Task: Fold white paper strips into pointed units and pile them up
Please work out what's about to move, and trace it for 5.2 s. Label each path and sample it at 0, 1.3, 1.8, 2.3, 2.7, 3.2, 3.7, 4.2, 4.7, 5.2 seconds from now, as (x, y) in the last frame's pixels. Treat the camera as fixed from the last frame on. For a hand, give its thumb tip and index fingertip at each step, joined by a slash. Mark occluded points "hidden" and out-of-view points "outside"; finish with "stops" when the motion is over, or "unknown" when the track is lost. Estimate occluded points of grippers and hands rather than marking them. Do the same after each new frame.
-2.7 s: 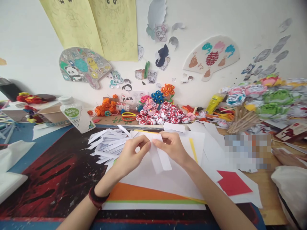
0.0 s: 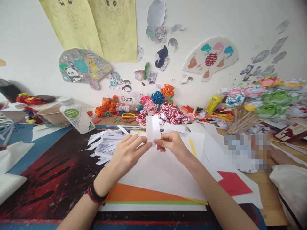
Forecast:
folded white paper strip: (153, 130) (156, 129) (158, 132) (159, 132) (159, 133) (160, 131) (160, 131) (159, 135) (158, 134) (152, 151)
left hand: (143, 145)/(151, 146) (147, 140)/(148, 144) (146, 139)/(147, 144) (148, 140)/(148, 145) (146, 139)/(147, 143) (152, 142)/(149, 151) (150, 143)/(146, 153) (148, 140)/(146, 150) (147, 139)/(144, 147) (145, 138)/(143, 142)
right hand: (155, 140)/(157, 147) (150, 142)/(148, 138) (150, 144)/(149, 143) (152, 143)/(150, 142) (151, 146)/(151, 145) (154, 142)/(154, 145) (153, 142)/(154, 145) (151, 146)/(153, 144) (151, 144)/(152, 145) (148, 149)/(148, 150)

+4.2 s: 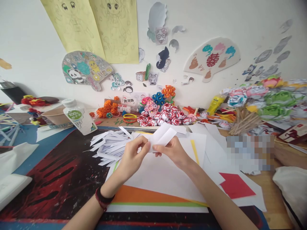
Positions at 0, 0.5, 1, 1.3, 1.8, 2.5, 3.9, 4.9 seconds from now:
folded white paper strip: (161, 137) (160, 136) (153, 152) (152, 154) (155, 151) (156, 151) (156, 152) (158, 153)
left hand: (150, 142)/(148, 151) (149, 141)/(146, 149) (147, 139)/(145, 143) (146, 142)/(147, 143) (149, 140)/(150, 142) (150, 141)/(150, 144) (148, 140)/(147, 144) (150, 143)/(149, 150)
right hand: (153, 147)/(155, 146) (153, 146)/(154, 147) (150, 150)/(150, 151) (150, 147)/(150, 151) (152, 146)/(154, 152) (153, 145)/(167, 150) (152, 147)/(159, 155) (153, 148)/(166, 153)

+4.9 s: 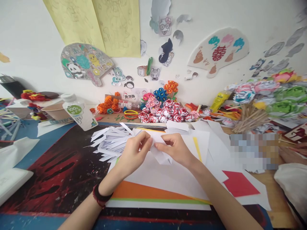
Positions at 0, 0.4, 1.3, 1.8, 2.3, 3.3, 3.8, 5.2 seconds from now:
folded white paper strip: (160, 149) (161, 152) (160, 151) (162, 152) (162, 148) (163, 147) (165, 147) (155, 125)
left hand: (152, 139)/(150, 146) (153, 141)/(150, 148) (151, 143)/(147, 151) (150, 147)/(147, 152) (151, 148)/(149, 153) (153, 146)/(153, 151) (155, 139)/(153, 141) (155, 140)/(152, 145)
right hand: (155, 144)/(168, 150) (154, 145)/(167, 150) (155, 143)/(170, 150) (155, 145)/(173, 145) (160, 138)/(164, 143) (160, 138)/(161, 142) (158, 141)/(158, 144) (162, 134)/(159, 138)

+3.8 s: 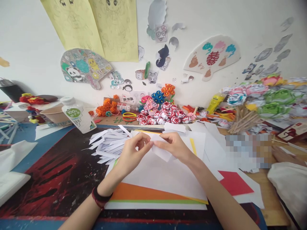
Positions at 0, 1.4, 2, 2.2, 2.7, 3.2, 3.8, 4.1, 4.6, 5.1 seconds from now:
folded white paper strip: (161, 148) (152, 127) (155, 130) (153, 131) (155, 126) (157, 130) (158, 131) stops
left hand: (152, 141)/(150, 143) (152, 141)/(149, 146) (144, 144)/(154, 145) (146, 144)/(153, 146) (151, 139)/(149, 141) (149, 139)/(148, 144) (150, 140)/(148, 146) (151, 141)/(150, 148) (150, 141)/(151, 146) (152, 142)/(150, 149)
right hand: (155, 142)/(155, 146) (158, 136)/(156, 140) (159, 138)/(162, 147) (157, 139)/(160, 148) (153, 142)/(150, 141) (152, 143)/(151, 142) (153, 143)/(151, 145) (154, 143)/(153, 146) (156, 144)/(155, 146) (155, 145)/(154, 146)

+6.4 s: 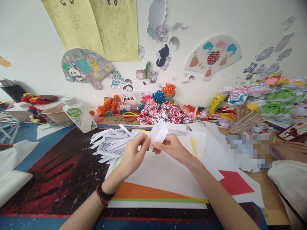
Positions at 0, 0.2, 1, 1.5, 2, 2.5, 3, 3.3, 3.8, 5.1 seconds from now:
folded white paper strip: (158, 135) (154, 139) (152, 149) (153, 149) (152, 147) (152, 149) (153, 149) (153, 149) (153, 150) (154, 155)
left hand: (150, 138)/(148, 149) (148, 140)/(144, 149) (145, 148)/(146, 147) (145, 148)/(145, 150) (145, 147)/(148, 149) (147, 150)/(149, 150) (147, 150)/(150, 148) (147, 149)/(149, 149) (140, 150)/(150, 148) (151, 149)/(151, 152)
right hand: (154, 143)/(152, 146) (160, 134)/(157, 136) (159, 148)/(159, 146) (160, 147)/(159, 148) (159, 146)/(154, 147) (159, 146)/(156, 149) (159, 147)/(155, 149) (159, 147)/(156, 150) (168, 150)/(156, 148) (157, 150)/(157, 152)

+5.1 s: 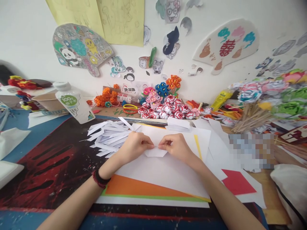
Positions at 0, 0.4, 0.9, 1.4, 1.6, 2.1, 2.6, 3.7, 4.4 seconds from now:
folded white paper strip: (156, 151) (157, 133) (159, 134) (155, 146) (155, 147) (155, 147) stops
left hand: (153, 145)/(153, 148) (149, 134)/(146, 136) (150, 137)/(149, 140) (147, 145)/(149, 144) (148, 143)/(150, 144) (150, 143)/(152, 145) (153, 146)/(152, 149) (148, 149)/(152, 149) (154, 147)/(152, 145)
right hand: (159, 146)/(160, 148) (163, 135)/(163, 135) (161, 141)/(159, 134) (162, 147)/(161, 145) (163, 147)/(161, 143) (164, 145)/(161, 148) (159, 148)/(159, 146) (165, 148)/(160, 151) (161, 149)/(159, 149)

